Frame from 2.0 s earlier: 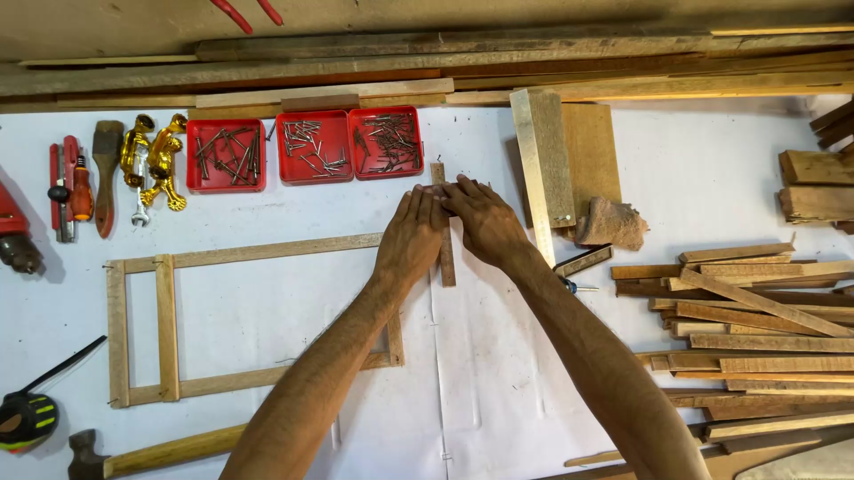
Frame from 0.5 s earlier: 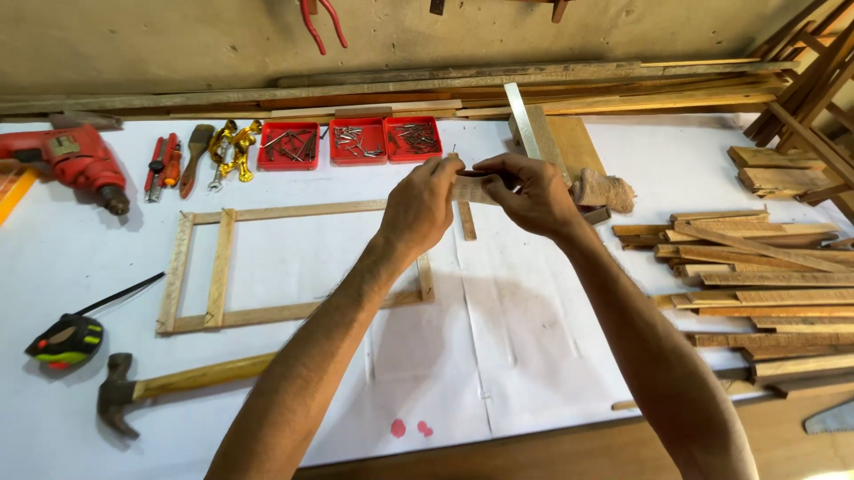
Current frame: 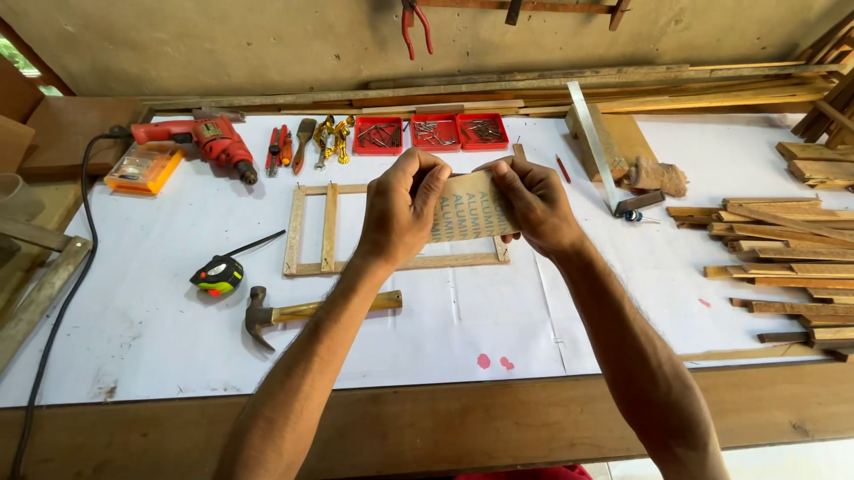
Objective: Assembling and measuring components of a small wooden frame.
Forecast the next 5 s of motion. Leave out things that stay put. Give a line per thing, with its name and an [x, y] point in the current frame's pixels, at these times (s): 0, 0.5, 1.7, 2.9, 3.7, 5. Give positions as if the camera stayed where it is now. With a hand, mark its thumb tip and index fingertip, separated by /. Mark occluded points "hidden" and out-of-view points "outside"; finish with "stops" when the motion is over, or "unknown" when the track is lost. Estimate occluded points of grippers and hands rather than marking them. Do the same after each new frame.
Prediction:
folded sandpaper sheet: [470, 207] [520, 222] [654, 255] stops
metal try square: [596, 153] [596, 153] [610, 142] [679, 151] [725, 224] [725, 224]
thick wooden block: [596, 140] [596, 140] [596, 140] [596, 140] [596, 140] [567, 141]
short thin wooden slat: [519, 155] [519, 155] [519, 155] [519, 155] [519, 155] [519, 184]
left hand: [446, 168]/[440, 175] [519, 216]/[509, 197] [610, 190]/[595, 185] [645, 189]/[645, 184] [666, 240]/[663, 230] [530, 209]/[517, 181]
right hand: [500, 166]/[475, 178] [539, 199]/[534, 203] [626, 207]/[634, 186] [643, 229]/[654, 203] [687, 241]/[695, 234] [561, 182]/[588, 159]

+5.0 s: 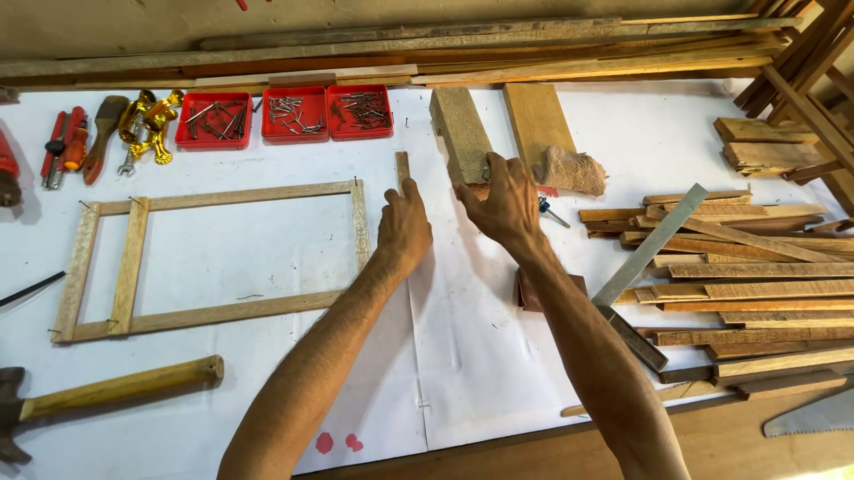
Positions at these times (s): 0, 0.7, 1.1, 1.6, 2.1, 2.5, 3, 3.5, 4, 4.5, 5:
folded sandpaper sheet: [539, 292] [539, 292] [539, 292] [539, 292] [539, 292] [539, 292] [539, 292] [546, 270] [452, 253] [441, 254] [434, 220]
thick wooden block: [463, 136] [429, 117] [425, 114] [418, 125] [425, 132] stops
short thin wooden slat: [406, 193] [408, 196] [408, 199] [411, 228] [430, 225] [430, 230] [432, 242] stops
left hand: [422, 225]/[405, 188] [416, 228]/[398, 209] [419, 231]/[400, 219] [423, 263]/[400, 243] [446, 255]/[422, 245] [443, 249]/[420, 238] [505, 252]/[487, 226] [534, 276]/[525, 263] [433, 243]/[420, 227] [431, 284]/[423, 246] [413, 241]/[419, 217]
right hand: [458, 191]/[493, 158] [426, 174]/[443, 144] [429, 170]/[443, 139] [442, 180]/[443, 147] [442, 219]/[445, 203] [437, 218]/[442, 201] [532, 246]/[535, 229] [559, 276]/[563, 266] [465, 291]/[453, 239] [461, 272]/[447, 251] [458, 235]/[442, 219]

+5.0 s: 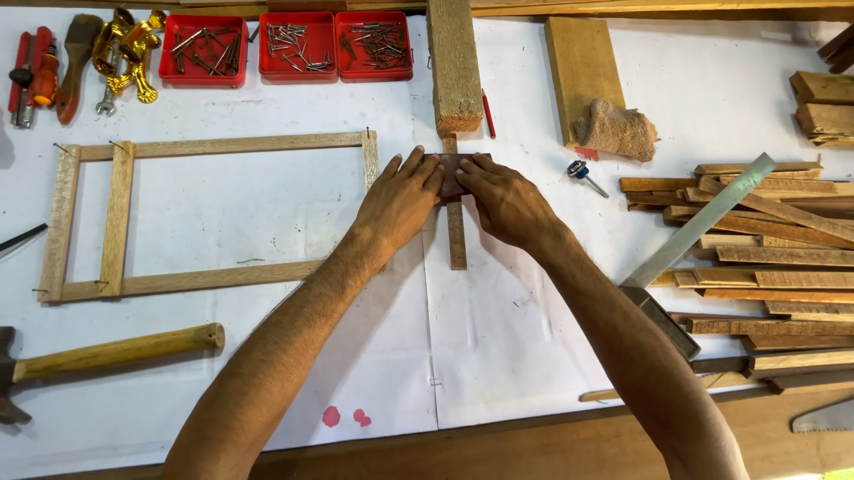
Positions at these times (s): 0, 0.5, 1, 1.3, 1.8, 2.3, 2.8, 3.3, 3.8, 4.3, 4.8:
folded sandpaper sheet: [452, 175] [455, 242] [454, 183] [448, 189] [460, 226] [457, 184] [458, 247] [458, 178] [454, 245] [454, 194] [452, 190]
short thin wooden slat: [455, 208] [452, 272] [454, 218] stops
left hand: [426, 196]/[435, 169] [468, 320]/[443, 232] [468, 286]/[442, 189] [463, 272]/[436, 187] [452, 255]/[439, 211] [445, 212]/[441, 171] [427, 257]/[442, 233] [432, 203]/[442, 180] [432, 253]/[444, 230] [433, 221]/[443, 196] [432, 205]/[444, 180]
right hand: [478, 193]/[461, 174] [473, 255]/[461, 232] [472, 210]/[460, 184] [473, 207]/[452, 185] [480, 240]/[461, 220] [482, 200]/[458, 180] [473, 260]/[456, 238] [472, 205]/[456, 181] [490, 253]/[458, 230] [472, 219]/[455, 197] [488, 201]/[454, 184]

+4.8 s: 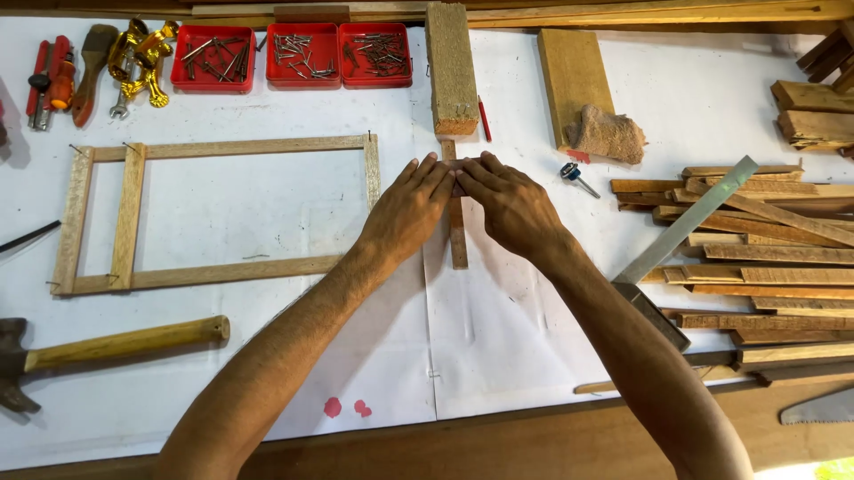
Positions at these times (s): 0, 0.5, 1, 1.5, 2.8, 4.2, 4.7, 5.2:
folded sandpaper sheet: [456, 177] [456, 211] [464, 172] [592, 231] [593, 245] stops
short thin wooden slat: [455, 205] [455, 205] [455, 205] [455, 205] [455, 205] [455, 205] [455, 205] [550, 195]
rectangular wooden frame: [220, 212] [220, 212] [220, 212] [220, 212] [240, 225] [391, 216] stops
left hand: [436, 197]/[448, 173] [433, 236]/[446, 210] [438, 186]/[450, 168] [585, 252]/[589, 196] [212, 305]/[202, 271] [352, 281]/[348, 274] [363, 282]/[355, 268] [514, 226]/[519, 194]
right hand: [490, 192]/[458, 175] [474, 233]/[456, 210] [496, 190]/[467, 166] [611, 247]/[621, 234] [297, 307]/[281, 275] [438, 280]/[437, 267] [444, 273]/[441, 261] [546, 204]/[555, 205]

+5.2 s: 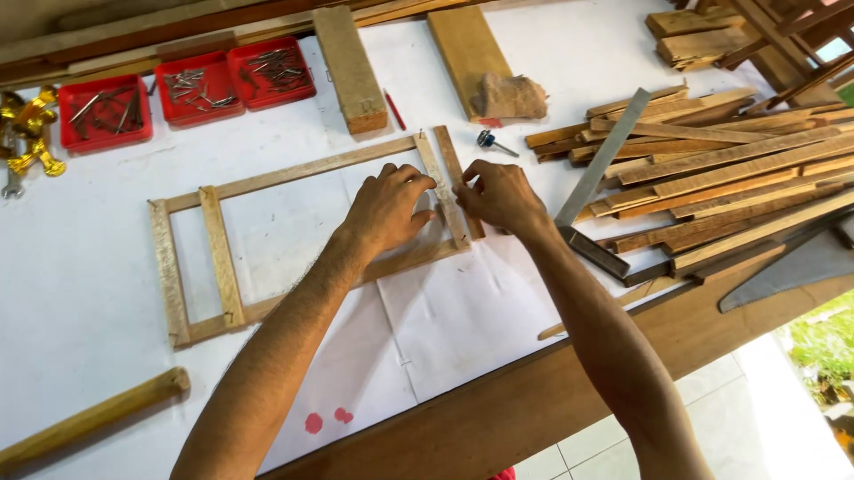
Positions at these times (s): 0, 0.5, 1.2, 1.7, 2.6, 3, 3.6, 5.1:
short thin wooden slat: [458, 180] [466, 179] [282, 236] [247, 268] [238, 256] [235, 254] [240, 255] [157, 356]
rectangular wooden frame: [307, 237] [311, 231] [256, 279] [289, 263] [291, 239] [289, 238] [282, 239] [250, 309]
left hand: [431, 219]/[428, 187] [446, 215]/[438, 185] [274, 205]/[262, 176] [215, 277]/[186, 230] [238, 299]/[223, 240] [241, 299]/[226, 239] [239, 299]/[223, 240] [52, 385]/[20, 354]
right hand: [457, 189]/[467, 187] [461, 188]/[476, 195] [302, 210]/[290, 221] [262, 254]/[265, 242] [258, 247]/[270, 229] [259, 246]/[270, 227] [267, 246]/[277, 228] [158, 274]/[177, 249]

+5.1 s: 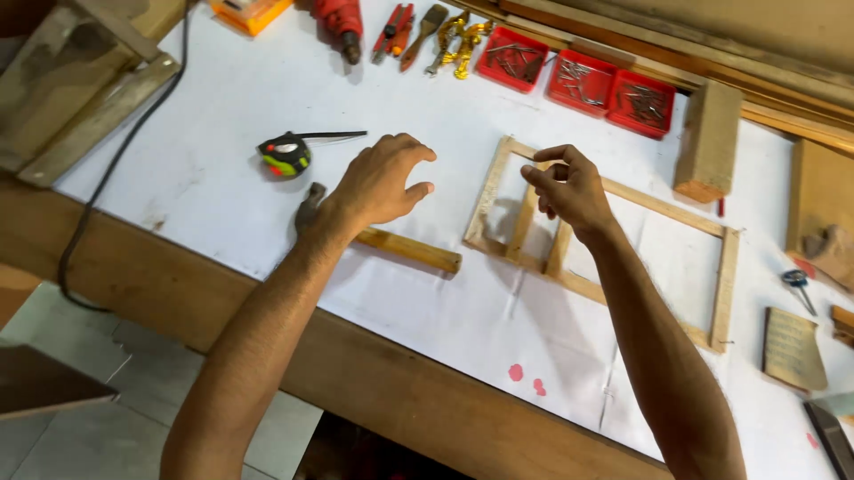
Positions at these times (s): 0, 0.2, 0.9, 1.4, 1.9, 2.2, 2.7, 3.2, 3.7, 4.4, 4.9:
black and green tape measure: [284, 156] [284, 156] [305, 177] [297, 159] [425, 188] [500, 229] [548, 207] [591, 205] [621, 205] [604, 190] [601, 190]
left hand: [430, 190]/[430, 158] [341, 192]/[333, 158] [314, 192]/[280, 167] [310, 176]/[278, 142] [413, 223]/[391, 143] [461, 211]/[475, 175] [532, 195]/[544, 193] [595, 221]/[602, 183] [543, 170]/[537, 158] [535, 174]/[542, 145] [536, 179]/[541, 148]
right hand: [525, 170]/[535, 163] [417, 190]/[427, 168] [318, 184]/[321, 160] [308, 161]/[318, 152] [464, 123]/[388, 184] [490, 228]/[471, 221] [530, 231]/[547, 158] [582, 212]/[567, 209] [602, 205]/[594, 190] [589, 169]/[585, 180] [586, 168]/[583, 179]

